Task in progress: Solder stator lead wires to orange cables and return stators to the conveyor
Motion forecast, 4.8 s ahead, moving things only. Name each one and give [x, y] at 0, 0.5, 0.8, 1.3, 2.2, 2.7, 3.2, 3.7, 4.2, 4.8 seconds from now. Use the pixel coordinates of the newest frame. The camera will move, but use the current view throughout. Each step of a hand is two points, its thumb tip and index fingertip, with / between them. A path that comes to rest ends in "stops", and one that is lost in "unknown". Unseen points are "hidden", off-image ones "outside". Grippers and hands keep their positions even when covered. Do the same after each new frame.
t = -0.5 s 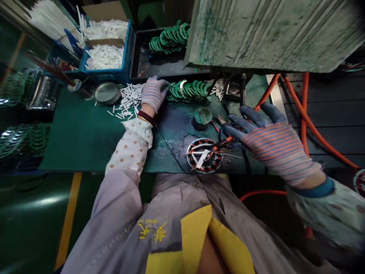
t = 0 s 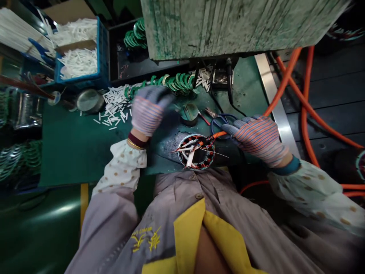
small white insulating sleeve: hidden hidden hidden hidden hidden [173, 121] [186, 116] [193, 121] [191, 119] [201, 126]
left hand: [161, 97]/[166, 97] [194, 134]/[197, 127] [196, 146]/[194, 143] [202, 154]/[190, 152] [203, 133]/[197, 131] [188, 116]/[181, 118] [196, 116]/[188, 115] [205, 120]/[193, 121] [203, 117]/[192, 119] [216, 131]/[198, 132]
right hand: [231, 130]/[220, 128] [233, 131]/[221, 129] [234, 148]/[226, 146] [227, 146]/[232, 145] [221, 145]/[209, 140] [198, 129]/[199, 137] [201, 127]/[198, 133] [200, 136]/[198, 140] [199, 140]/[195, 140] [199, 144]/[200, 143]

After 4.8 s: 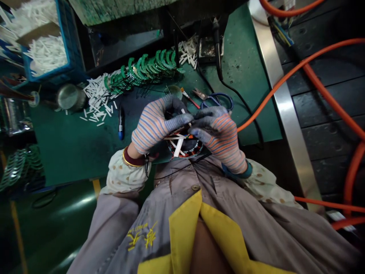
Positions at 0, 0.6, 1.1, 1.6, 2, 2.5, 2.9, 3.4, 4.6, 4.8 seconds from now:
stator with orange cable: [185, 141] [181, 134] stops
black soldering iron: [217, 46] [217, 46] [217, 46] [243, 45] [192, 115] [192, 111] [209, 136] [213, 138] [193, 113] [195, 116]
left hand: [199, 116]/[184, 119] [182, 126]/[186, 117] [179, 123]/[185, 115] [180, 115]/[176, 117] [177, 112]/[176, 113] [174, 109]/[174, 110] [176, 108]/[173, 105] [174, 108]/[171, 108] stops
right hand: [185, 132]/[189, 131] [185, 142]/[187, 121] [213, 74]/[204, 93] [225, 44]/[221, 44] [186, 120]/[178, 110] [187, 114]/[181, 107] [193, 132]/[188, 127] [194, 140]/[190, 135] [181, 110]/[176, 102] [181, 113]/[177, 103]

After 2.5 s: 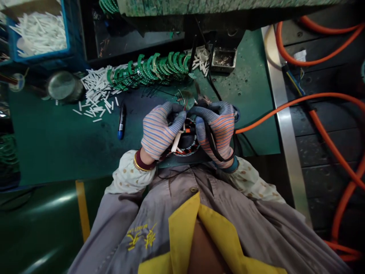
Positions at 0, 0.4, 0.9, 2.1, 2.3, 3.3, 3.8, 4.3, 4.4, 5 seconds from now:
black soldering iron: [203, 118] [218, 145] [219, 147] [203, 119] [204, 122] [223, 145] [203, 121] [201, 118] [201, 119] [216, 145]
left hand: [185, 113]/[184, 115] [185, 112]/[182, 110] [183, 112]/[180, 112] [181, 111]/[177, 113] [182, 111]/[178, 112] stops
right hand: [197, 121]/[191, 113] [201, 140]/[195, 133] [200, 147]/[195, 141] [190, 116]/[185, 106] [190, 118]/[186, 107] [201, 137]/[194, 131] [190, 116]/[186, 106] [191, 117]/[186, 106] [191, 121]/[186, 112] [193, 144]/[192, 139]

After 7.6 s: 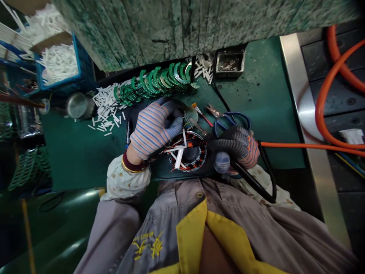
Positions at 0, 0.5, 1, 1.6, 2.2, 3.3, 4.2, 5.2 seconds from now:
stator with orange cable: [188, 152] [188, 152] [188, 152] [188, 152] [187, 152] [188, 152] [185, 145] outside
black soldering iron: [224, 155] [223, 155] [226, 156] [225, 156] hidden [232, 74] stops
curved green circuit board: [186, 119] [187, 120] [186, 120] [185, 119] [185, 120] [187, 120] [191, 110] hidden
left hand: [178, 119]/[176, 122] [181, 117]/[177, 120] [182, 117]/[176, 119] [178, 120]/[176, 119] [178, 119]/[177, 119] [174, 119]/[176, 120] [132, 127]/[130, 120] [122, 122]/[120, 126]
right hand: [210, 150]/[202, 146] [217, 158]/[203, 148] [218, 158]/[204, 151] [214, 154]/[202, 149] unknown

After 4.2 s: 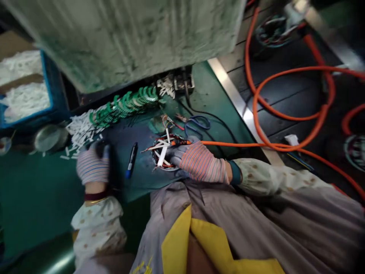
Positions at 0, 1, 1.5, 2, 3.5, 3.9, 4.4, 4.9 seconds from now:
stator with orange cable: [168, 153] [228, 4] hidden hidden hidden hidden hidden hidden
small red-handled brush: [176, 125] [176, 125] [176, 125] [176, 125] [179, 128] [181, 130] [85, 156] [67, 139]
left hand: [115, 147]/[111, 142] [104, 145]/[101, 150] [106, 140]/[105, 142] [101, 136]/[102, 131] [149, 156]/[162, 152] [83, 149]/[82, 147] [62, 148]/[66, 145] [57, 153]/[59, 147]
right hand: [177, 163]/[171, 164] [225, 21]/[228, 28] [227, 28]/[229, 35] unknown

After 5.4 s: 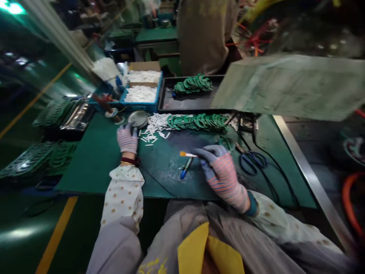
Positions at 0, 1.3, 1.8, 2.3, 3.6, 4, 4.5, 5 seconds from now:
stator with orange cable: hidden hidden [300, 103] [336, 178] [223, 181] stops
small red-handled brush: [190, 155] hidden [240, 146] [240, 146] [245, 142] [241, 155] [244, 150] [244, 150]

